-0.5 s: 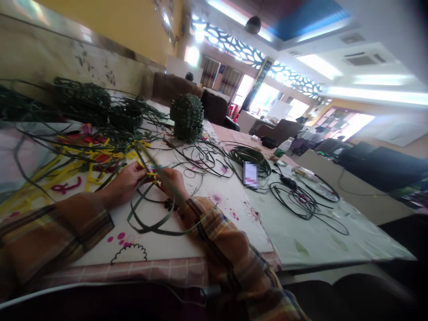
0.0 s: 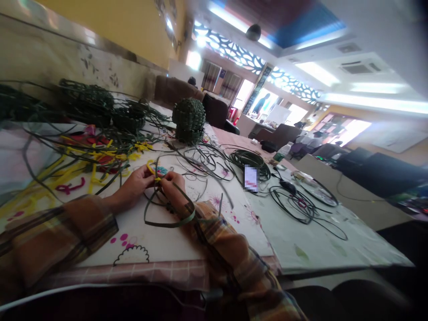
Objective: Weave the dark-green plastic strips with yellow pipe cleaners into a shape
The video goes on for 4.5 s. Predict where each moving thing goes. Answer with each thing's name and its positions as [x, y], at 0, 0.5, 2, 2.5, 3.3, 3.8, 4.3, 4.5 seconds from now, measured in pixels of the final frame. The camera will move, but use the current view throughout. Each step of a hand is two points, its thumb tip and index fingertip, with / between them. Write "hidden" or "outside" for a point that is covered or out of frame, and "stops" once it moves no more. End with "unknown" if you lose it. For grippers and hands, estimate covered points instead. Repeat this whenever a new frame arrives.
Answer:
left hand: [164, 176]/[159, 173] [156, 178]/[153, 177] [161, 176]/[157, 174] [161, 177]/[158, 179] [162, 175]/[154, 166] [160, 174]/[158, 175] [161, 175]/[158, 180] [158, 174]/[163, 174]
right hand: [162, 180]/[162, 184] [156, 178]/[154, 176] [155, 182]/[159, 183] [158, 179]/[161, 177] [160, 173]/[168, 173] [158, 175]/[165, 173] [156, 175]/[165, 174] [159, 172]/[168, 171]

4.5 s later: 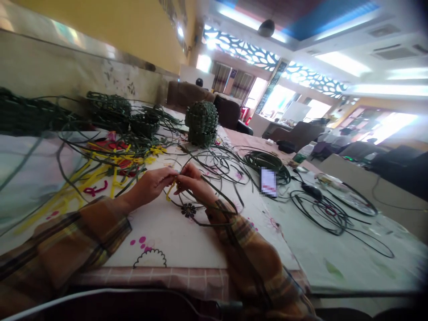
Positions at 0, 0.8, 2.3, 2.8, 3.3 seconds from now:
right hand: [175, 175]/[183, 174] [173, 179]/[182, 179] [175, 174]/[172, 181] stops

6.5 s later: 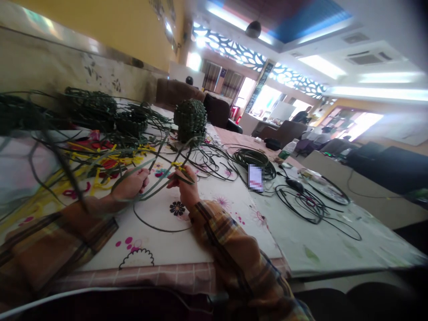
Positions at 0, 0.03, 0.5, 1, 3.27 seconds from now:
dark-green plastic strips tied with yellow pipe cleaners: [169, 169] [170, 169] [170, 168] [160, 177] [166, 194]
left hand: [150, 171]/[148, 177] [150, 172]/[149, 177] [154, 173]/[151, 175] [149, 171]/[148, 174] [164, 178]/[161, 185]
right hand: [175, 168]/[177, 171] [178, 167]/[180, 169] [176, 173]/[179, 173] [163, 179]/[163, 180] [168, 176]/[170, 180]

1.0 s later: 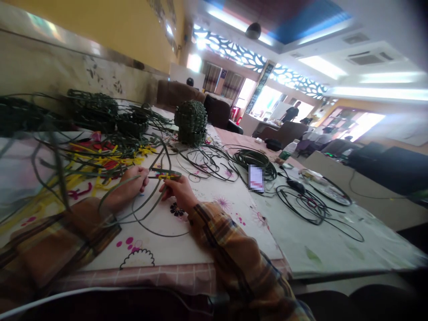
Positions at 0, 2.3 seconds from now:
dark-green plastic strips tied with yellow pipe cleaners: [160, 177] [167, 194]
left hand: [149, 171]/[148, 175] [164, 178]/[161, 185]

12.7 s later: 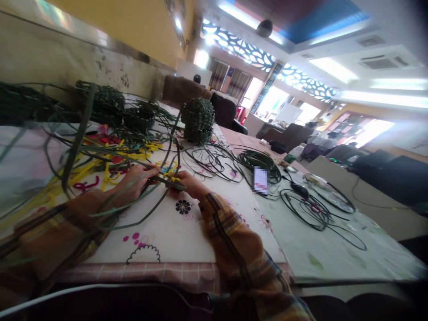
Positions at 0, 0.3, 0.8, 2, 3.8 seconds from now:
dark-green plastic strips tied with yellow pipe cleaners: [166, 177] [163, 174] [158, 178] [166, 185] [165, 186]
right hand: [165, 180]/[168, 183] [172, 165]/[174, 171] unknown

